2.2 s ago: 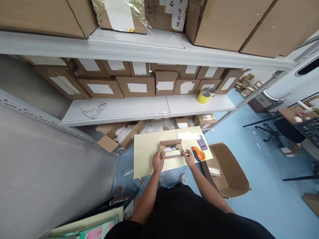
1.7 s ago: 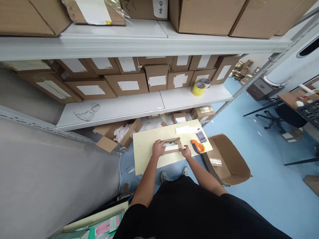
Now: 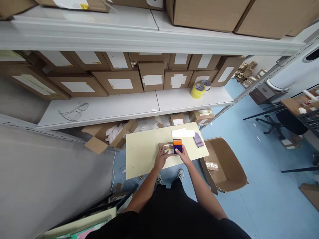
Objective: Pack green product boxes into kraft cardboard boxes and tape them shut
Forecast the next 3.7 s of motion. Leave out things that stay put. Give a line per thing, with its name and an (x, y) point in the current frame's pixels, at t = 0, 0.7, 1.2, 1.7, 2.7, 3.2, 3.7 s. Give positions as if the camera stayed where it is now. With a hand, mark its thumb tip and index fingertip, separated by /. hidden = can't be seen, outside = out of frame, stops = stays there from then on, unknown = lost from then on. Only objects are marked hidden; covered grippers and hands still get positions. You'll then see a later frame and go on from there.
small kraft cardboard box: (167, 149) (168, 150) (179, 154) stops
orange and blue tape dispenser: (177, 145) (182, 149) (196, 145) (196, 147) (195, 145) (188, 147) (183, 150)
left hand: (167, 156)/(169, 151) (165, 157)/(167, 152) (174, 142)/(173, 138) (199, 146)/(194, 146) (190, 136)/(189, 138) (181, 138)/(180, 141) (159, 142)/(159, 146)
right hand: (177, 149)/(177, 146) (182, 157)/(181, 152) (196, 150)/(195, 147) (196, 152)/(193, 149) (198, 152)/(191, 142) (190, 151)/(187, 147) (183, 151)/(184, 151)

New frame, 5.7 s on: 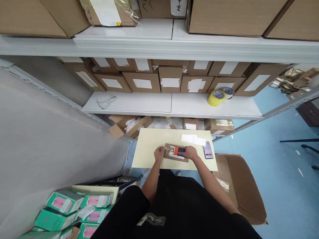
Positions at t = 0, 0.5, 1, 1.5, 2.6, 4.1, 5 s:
small kraft cardboard box: (175, 153) (176, 152) (169, 151) (161, 149) (181, 150) (173, 145) (170, 145)
orange and blue tape dispenser: (179, 151) (186, 152) (191, 155) (167, 151) (195, 158) (184, 146) (185, 149)
right hand: (178, 153)/(184, 151) (184, 155)/(191, 153) (190, 156)/(198, 157) (167, 152)/(172, 153) (198, 160)/(202, 163) (185, 147)/(190, 149) (185, 150)/(187, 151)

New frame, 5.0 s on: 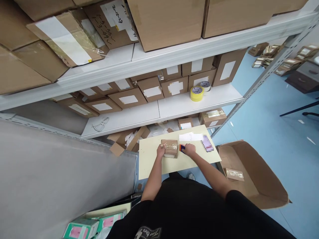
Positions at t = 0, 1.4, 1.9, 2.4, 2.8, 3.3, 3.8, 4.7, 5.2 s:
orange and blue tape dispenser: (182, 148) (194, 156) stops
white shipping label: (197, 137) (197, 137) (197, 137) (196, 136) (193, 135) (192, 141) (198, 143) (201, 142) (200, 145)
left hand: (164, 144)/(164, 145) (165, 153)/(162, 147) (174, 158)/(173, 148) (173, 161)/(172, 150) (173, 161)/(172, 150) (186, 141)/(188, 137) (191, 144)/(188, 143) (191, 139)/(189, 138) (193, 139)/(191, 139)
right hand: (184, 149)/(186, 149) (183, 150)/(183, 143) (194, 142)/(194, 138) (197, 135)/(197, 138) (192, 138)/(194, 141) (193, 143)/(194, 144) (202, 143)/(203, 146) (210, 140)/(209, 143) (207, 141)/(205, 143)

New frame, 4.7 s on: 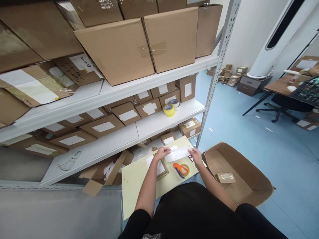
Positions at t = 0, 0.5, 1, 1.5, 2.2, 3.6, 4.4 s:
white shipping label: (182, 152) (182, 156) (181, 153) (171, 157) (157, 148) (164, 162) (132, 171)
left hand: (172, 152)/(171, 152) (173, 152)/(172, 152) (171, 146)/(171, 145) (169, 161)/(168, 161) (158, 155)/(158, 156) (165, 165)/(164, 162) (129, 177)/(135, 181)
right hand: (188, 148)/(189, 151) (186, 150)/(186, 152) (187, 148)/(186, 149) (174, 150)/(173, 148) (167, 158)/(167, 159) (167, 165)/(167, 165) (130, 177)/(136, 176)

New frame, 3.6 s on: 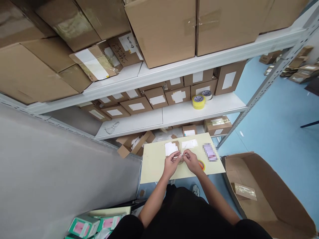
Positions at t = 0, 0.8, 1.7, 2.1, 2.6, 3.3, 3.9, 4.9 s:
small kraft cardboard box: (172, 149) (172, 149) (172, 149) (172, 149) (172, 149) (172, 149) (175, 153) (165, 153)
white shipping label: (181, 153) (153, 150) (109, 164) (134, 155) (161, 155) (171, 156) (172, 155) hidden
left hand: (181, 156)/(181, 152) (149, 154)/(153, 159) (106, 168)/(110, 167) (139, 163)/(140, 162) (157, 158)/(156, 159) (167, 160)/(165, 161) (167, 160)/(165, 161) (155, 159)/(157, 154)
right hand: (183, 156)/(183, 156) (150, 154)/(154, 156) (127, 148)/(131, 148) (137, 158)/(141, 160) (162, 157)/(165, 160) (174, 158)/(173, 160) (174, 159)/(178, 158) (162, 159)/(163, 156)

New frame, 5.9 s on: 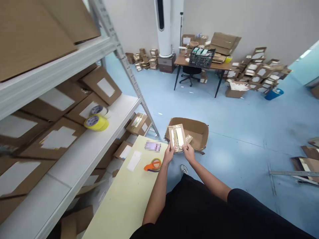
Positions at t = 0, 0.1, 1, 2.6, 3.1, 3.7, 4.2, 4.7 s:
small kraft cardboard box: (177, 137) (182, 135) (197, 147) stops
orange and blue tape dispenser: (153, 166) (153, 166) (153, 166) (151, 174) (129, 185) (104, 221) (106, 208) (112, 186)
left hand: (175, 146)/(172, 140) (181, 142)/(178, 136) (191, 128)/(185, 125) (133, 200)/(135, 196) (101, 209)/(106, 199) outside/(90, 235) outside (49, 232)/(62, 216)
right hand: (183, 145)/(182, 141) (189, 142)/(188, 138) (200, 127)/(199, 124) (148, 176)/(151, 173) (131, 196)/(131, 186) (112, 225)/(113, 210) (109, 222)/(110, 207) (116, 191)/(115, 183)

